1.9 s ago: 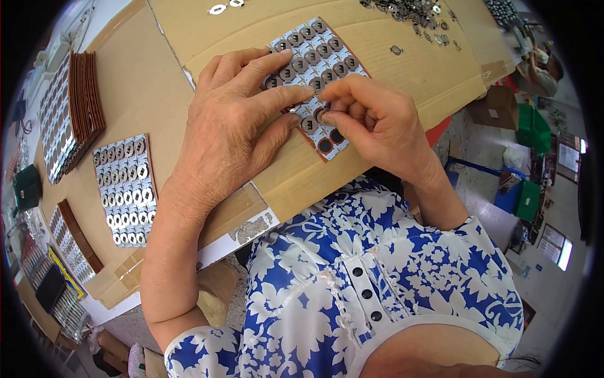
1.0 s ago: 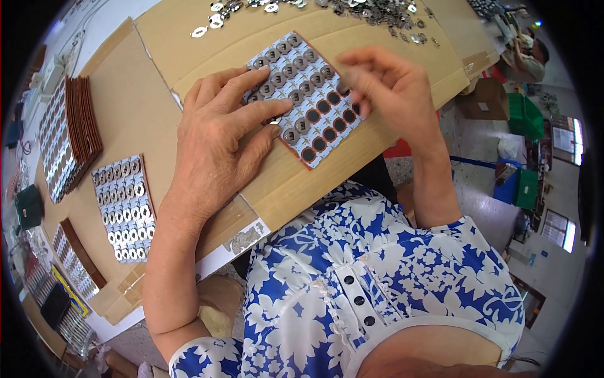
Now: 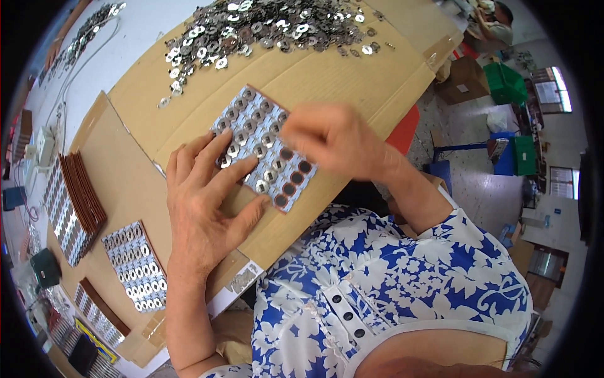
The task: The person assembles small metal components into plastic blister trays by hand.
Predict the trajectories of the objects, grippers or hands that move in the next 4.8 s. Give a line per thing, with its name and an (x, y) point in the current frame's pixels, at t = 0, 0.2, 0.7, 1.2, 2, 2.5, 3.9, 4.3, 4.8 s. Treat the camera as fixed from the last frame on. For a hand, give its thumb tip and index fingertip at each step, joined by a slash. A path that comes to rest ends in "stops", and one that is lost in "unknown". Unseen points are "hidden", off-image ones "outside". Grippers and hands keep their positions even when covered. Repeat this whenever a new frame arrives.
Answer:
blue blister tray with red backing: (266, 147) (263, 167) (261, 165) (264, 166) (264, 166) (262, 163) hidden (259, 161) (260, 160)
small metal disc: hidden hidden hidden (291, 89) (309, 127) (279, 166) (276, 170) (276, 168) (279, 165)
left hand: (259, 204)/(246, 164) (259, 202)/(236, 175) (263, 199)/(233, 170) (266, 196)/(233, 172) (265, 208)/(233, 169) (260, 202)/(232, 167) unknown
right hand: (299, 138)/(296, 127) (328, 48)/(326, 31) (340, 81)/(339, 76) (293, 99)/(291, 83) (323, 120)/(314, 110) (289, 162)/(284, 156) (286, 169)/(283, 160) (287, 167)/(283, 159) (298, 149)/(291, 142)

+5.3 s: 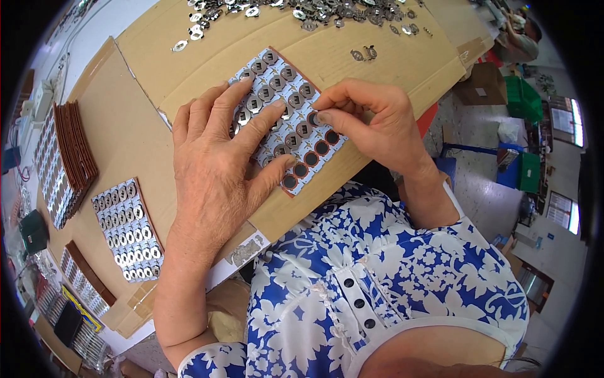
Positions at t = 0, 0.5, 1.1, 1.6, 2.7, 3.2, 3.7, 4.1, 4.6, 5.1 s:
blue blister tray with red backing: (285, 120) (284, 119) (286, 117) (288, 119) (286, 116) (285, 119) (286, 118) (287, 118) (285, 114) (278, 109)
small metal disc: (315, 118) (313, 119) (310, 111) (307, 104) stops
small metal disc: (370, 53) (370, 53) (370, 53) (372, 51) (325, 108) (324, 110) (327, 110) (327, 109) (316, 94) (316, 94)
left hand: (280, 163)/(275, 109) (277, 162)/(276, 107) (279, 162)/(276, 107) (279, 161)/(277, 107) (284, 159)/(285, 103) (281, 162)/(291, 111) (283, 161)/(292, 109) (283, 161)/(293, 110) (281, 156)/(284, 105) (281, 150)/(273, 95)
right hand: (325, 114)/(319, 105) (319, 121)/(319, 112) (335, 108)/(339, 101) (369, 59)/(363, 49) (332, 112)/(327, 102) (331, 121)/(323, 101) (334, 119)/(333, 99) (337, 121)/(330, 106) (350, 90)/(347, 70) (378, 52)/(376, 38)

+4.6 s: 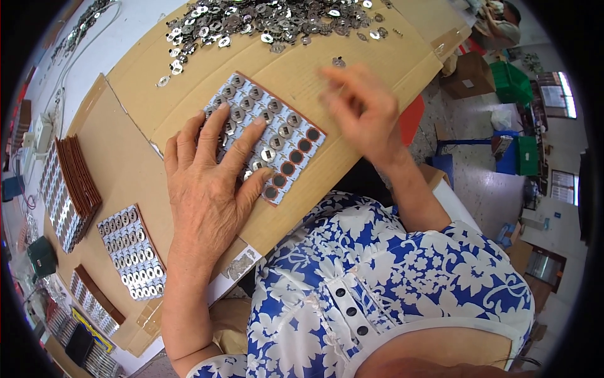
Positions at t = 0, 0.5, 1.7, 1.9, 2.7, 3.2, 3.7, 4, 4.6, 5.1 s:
blue blister tray with red backing: (261, 135) (255, 132) (255, 131) (252, 134) (248, 138) (254, 135) stops
small metal disc: (339, 62) (339, 62) (336, 106) (319, 123) (248, 203) (257, 195) stops
small metal disc: hidden hidden (321, 77) (321, 77) (321, 77) (321, 77) (322, 78) (303, 110) (280, 175) (278, 172)
left hand: (262, 175)/(259, 127) (262, 168)/(249, 120) (246, 184)/(235, 118) (245, 184)/(234, 120) (257, 181)/(238, 117) (247, 178)/(234, 121) unknown
right hand: (321, 104)/(316, 86) (344, 63)/(341, 49) (342, 101)/(333, 95) (315, 154)/(302, 141) (281, 182)/(236, 173) (285, 188)/(280, 184) (332, 90)/(321, 80) (311, 118)/(302, 109) (288, 172)/(282, 171) (291, 170)/(282, 161)

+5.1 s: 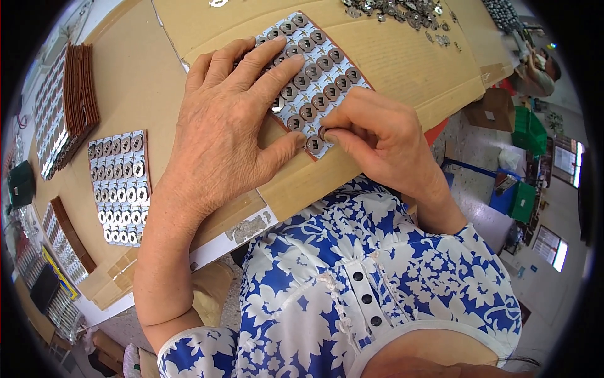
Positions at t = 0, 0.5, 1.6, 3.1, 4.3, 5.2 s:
small metal disc: hidden hidden (380, 64) (328, 127) stops
small metal disc: hidden hidden (380, 44) (380, 44) (380, 44) (360, 97)
left hand: (286, 132)/(301, 60) (269, 138)/(284, 67) (275, 135)/(286, 65) (276, 133)/(288, 65) (274, 134)/(300, 77) (279, 131)/(304, 75)
right hand: (338, 136)/(335, 123) (371, 22)/(367, 6) (381, 74)/(382, 68) (338, 137)/(333, 118) (354, 105)/(354, 91) (365, 98)/(358, 86)

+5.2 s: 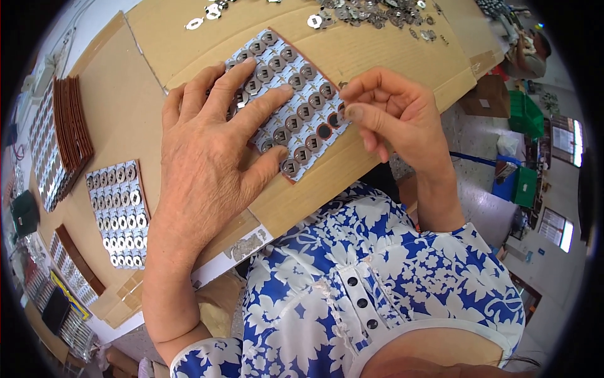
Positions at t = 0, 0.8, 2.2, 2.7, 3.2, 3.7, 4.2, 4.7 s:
small metal disc: (343, 109) (325, 132) (319, 131) stops
small metal disc: (343, 86) (343, 86) (349, 102) (331, 122) stops
small metal disc: hidden hidden hidden hidden hidden (323, 33) (327, 45) (363, 80)
left hand: (264, 151)/(283, 93) (264, 152)/(283, 94) (254, 151)/(275, 95) (276, 157)/(278, 93) (287, 163)/(281, 92) unknown
right hand: (348, 109)/(339, 97) (337, 131)/(330, 123) (354, 106)/(343, 95) (338, 126)/(332, 112) (336, 135)/(334, 122) (337, 38)/(330, 27) (338, 54)/(336, 43) (381, 67)/(379, 44)

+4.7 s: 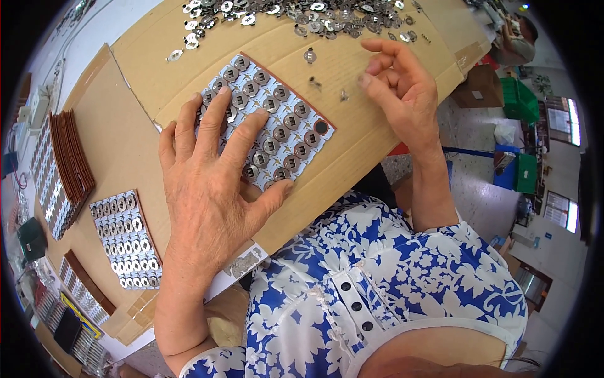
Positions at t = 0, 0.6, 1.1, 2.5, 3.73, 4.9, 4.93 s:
blue blister tray with red backing: (266, 121) (266, 126) (268, 126) (269, 112) (220, 200) (421, 119) (413, 120)
blue blister tray of metal discs: (126, 239) (126, 239) (126, 239) (126, 239) (169, 222) hidden hidden
small metal disc: (343, 94) (371, 118) (369, 114) (325, 117) hidden hidden hidden
left hand: (271, 185)/(257, 117) (269, 184)/(253, 121) (270, 184)/(256, 119) (285, 170)/(235, 79) (154, 229)/(153, 214) (185, 152)/(152, 111) (166, 145)/(132, 110)
right hand: (360, 80)/(357, 56) (387, 115)/(383, 103) (376, 122)/(365, 108) (333, 120)/(327, 88) (275, 194)/(260, 187) (427, 129)/(424, 122) (422, 128)/(419, 123)

